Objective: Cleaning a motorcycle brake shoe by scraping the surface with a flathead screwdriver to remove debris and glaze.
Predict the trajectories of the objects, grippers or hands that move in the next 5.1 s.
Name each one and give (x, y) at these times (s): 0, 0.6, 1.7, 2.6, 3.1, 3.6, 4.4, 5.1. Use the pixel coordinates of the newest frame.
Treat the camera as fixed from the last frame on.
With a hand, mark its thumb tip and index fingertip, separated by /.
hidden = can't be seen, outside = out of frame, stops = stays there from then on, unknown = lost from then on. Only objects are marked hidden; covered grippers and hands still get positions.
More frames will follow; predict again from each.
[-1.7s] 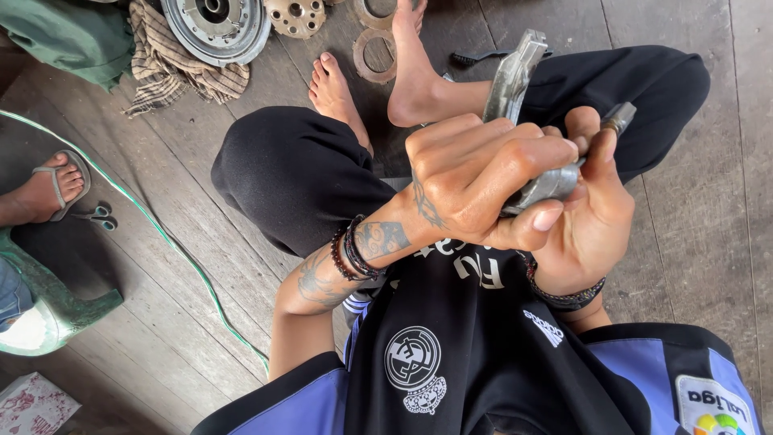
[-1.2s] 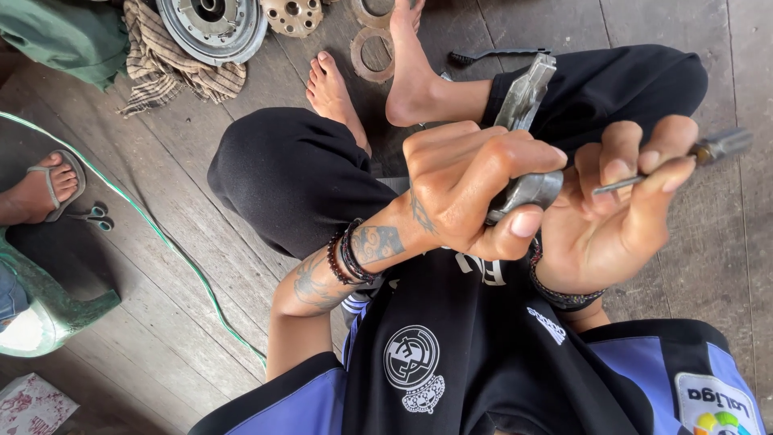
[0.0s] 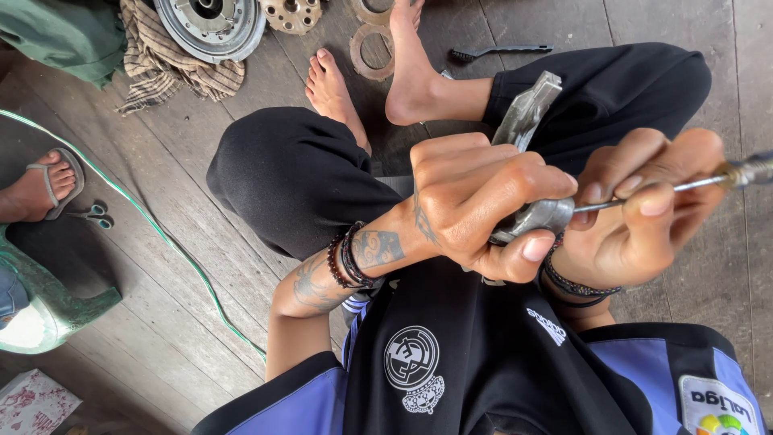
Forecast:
curved grey metal brake shoe: (519, 151) (510, 145) (464, 128) (500, 140) (498, 144) (489, 142) (683, 299) (455, 335)
flathead screwdriver with amber and blue handle: (707, 181) (704, 238) (565, 119) (587, 135) (674, 201) (602, 224) outside (695, 344)
left hand: (543, 238)/(557, 186) (543, 245)/(552, 177) (601, 185)/(585, 157) (489, 133)/(514, 110) (501, 125)/(518, 112) (432, 77)/(535, 30) (651, 251)/(552, 211) (343, 271)/(466, 175)
right hand: (650, 183)/(639, 205) (649, 223)/(638, 216) (590, 129)/(565, 148) (612, 142)/(588, 161) (643, 197)/(621, 199) (604, 194)/(580, 164) outside/(700, 188) (593, 291)/(572, 259)

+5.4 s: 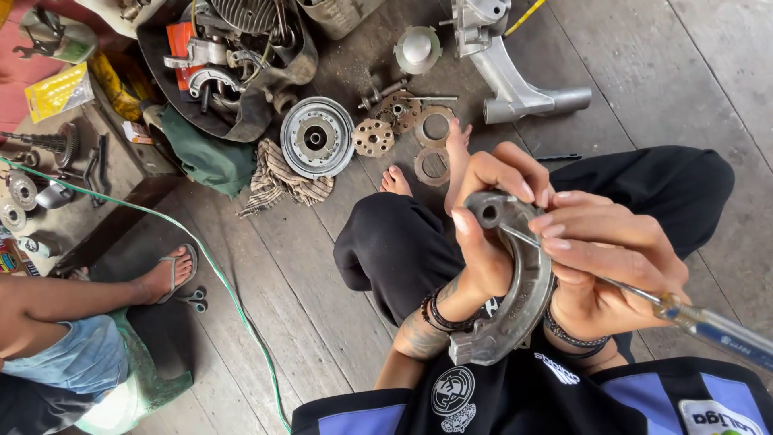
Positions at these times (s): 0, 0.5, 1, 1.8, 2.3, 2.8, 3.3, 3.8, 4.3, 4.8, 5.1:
curved grey metal brake shoe: (528, 284) (525, 289) (533, 291) (540, 286) (526, 273) (528, 278) (525, 270) stops
flathead screwdriver with amber and blue handle: (652, 300) (651, 310) (663, 317) (675, 321) (678, 328) (670, 346) (688, 308) (688, 330) (689, 333) (694, 327) (686, 336)
left hand: (458, 212)/(524, 200) (469, 240)/(520, 211) (500, 273)/(530, 224) (476, 281)/(539, 226) (491, 281)/(550, 233) (488, 273)/(545, 228) (498, 282)/(551, 236) (504, 264)/(552, 233) (503, 256)/(553, 234) stops
right hand: (574, 269)/(560, 246) (561, 270)/(569, 265) (585, 290)/(565, 273) (614, 293)/(608, 287) (620, 285)/(606, 300) (577, 269)/(611, 299) (615, 279)/(615, 296) (553, 290)/(611, 300) (573, 282)/(604, 303) (568, 291)/(613, 304) (563, 289)/(597, 301)

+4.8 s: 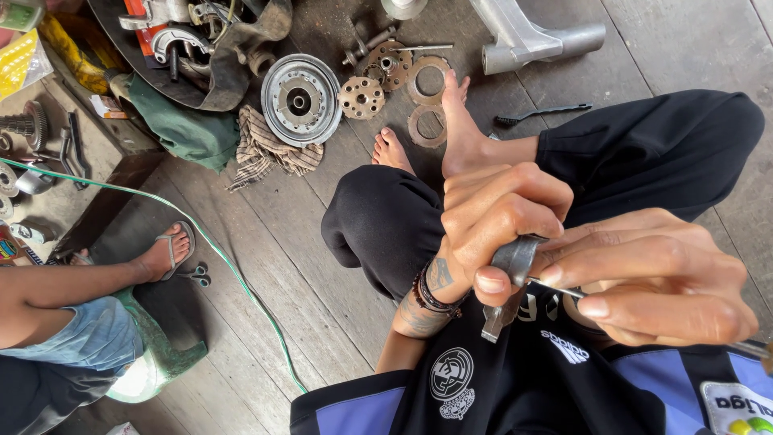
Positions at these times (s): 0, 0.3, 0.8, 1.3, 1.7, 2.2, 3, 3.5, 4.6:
flathead screwdriver with amber and blue handle: (707, 338) (696, 347) (708, 330) (707, 329) (691, 340) (701, 328) (696, 328) stops
left hand: (484, 276)/(549, 232) (487, 269)/(551, 229) (489, 276)/(553, 232) (492, 268)/(552, 227) (494, 261)/(550, 224) (494, 263)/(550, 223) (513, 266)/(557, 210) (520, 260)/(557, 207) (518, 251)/(556, 206)
right hand: (563, 290)/(613, 308) (558, 288)/(595, 304) (562, 288)/(611, 305) (573, 275)/(613, 298) (573, 262)/(596, 295) (588, 252)/(605, 291) (612, 258)/(619, 281) (608, 254)/(615, 276) (607, 272)/(616, 274)

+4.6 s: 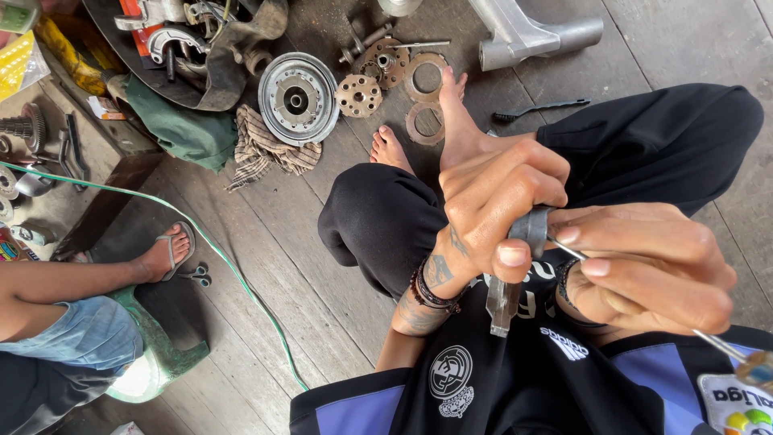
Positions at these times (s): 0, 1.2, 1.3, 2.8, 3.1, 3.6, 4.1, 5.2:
curved grey metal brake shoe: (513, 272) (513, 272) (514, 272) (498, 278) stops
flathead screwdriver with amber and blue handle: (688, 327) (708, 315) (711, 315) (724, 205) (730, 198) (739, 227) (726, 215) (723, 234)
left hand: (509, 249)/(550, 203) (530, 249)/(566, 214) (531, 248)/(564, 216) (561, 188)/(559, 206) (559, 189)/(561, 205) (561, 188)/(559, 209) (558, 181)/(556, 207) (546, 176)/(558, 203)
right hand: (602, 269)/(612, 270) (618, 258)/(622, 267) (619, 254)/(624, 265) (631, 208)/(590, 215) (629, 167)/(611, 211) (635, 184)/(605, 225) (646, 219)/(586, 218) (653, 226)/(598, 208)

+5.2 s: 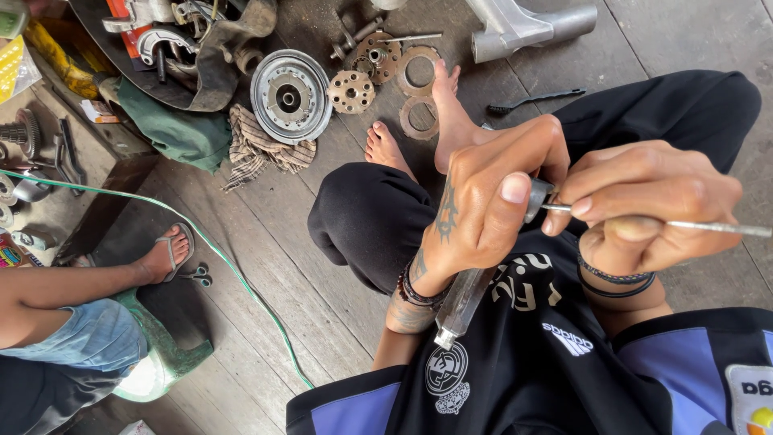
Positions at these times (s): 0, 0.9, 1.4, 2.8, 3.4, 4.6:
curved grey metal brake shoe: (477, 275) (478, 273) (477, 272) (490, 264) stops
flathead screwdriver with amber and blue handle: (713, 227) (716, 179) (717, 199) (686, 142) (690, 173) (674, 161)
left hand: (522, 175)/(544, 199) (521, 180)/(543, 205) (521, 186)/(543, 205) (520, 176)/(532, 193) (520, 179)/(537, 198) (511, 201)/(532, 200)
right hand: (641, 220)/(588, 202) (666, 183)/(658, 187) (664, 205)/(621, 201) (634, 152)/(580, 186) (640, 174)/(589, 194) (617, 175)/(622, 194)

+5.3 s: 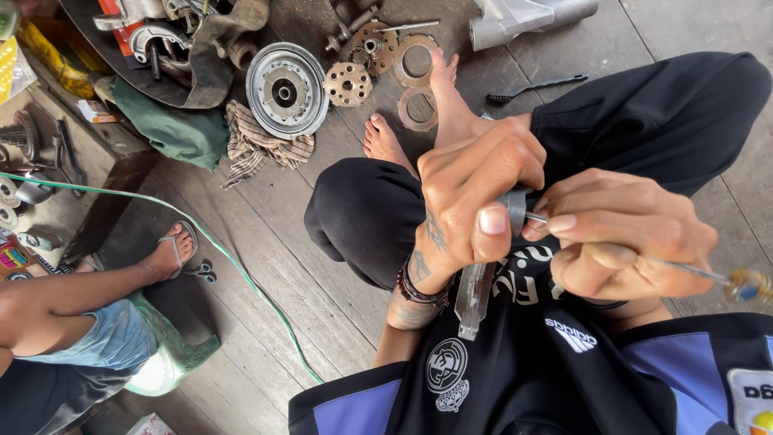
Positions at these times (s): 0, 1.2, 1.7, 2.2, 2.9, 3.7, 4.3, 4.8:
curved grey metal brake shoe: (483, 268) (470, 273) (468, 270) (465, 278) (464, 278) (464, 280) (456, 284) (455, 279)
flathead screwdriver with amber and blue handle: (688, 269) (658, 149) (676, 270) (649, 169) (666, 314) (667, 167) (669, 300) (675, 233)
left hand: (486, 215)/(521, 198) (482, 220)/(518, 221) (476, 219)/(513, 207) (471, 232)/(509, 212) (461, 219)/(501, 209) (470, 229)/(504, 219) (455, 239)/(503, 218) (461, 227)/(501, 214)
right hand: (611, 255)/(578, 231) (611, 175)/(597, 185) (589, 241)/(563, 237) (602, 193)/(550, 220) (535, 238)/(541, 237) (600, 181)/(561, 217) (562, 257)/(542, 244) (595, 229)/(541, 220)

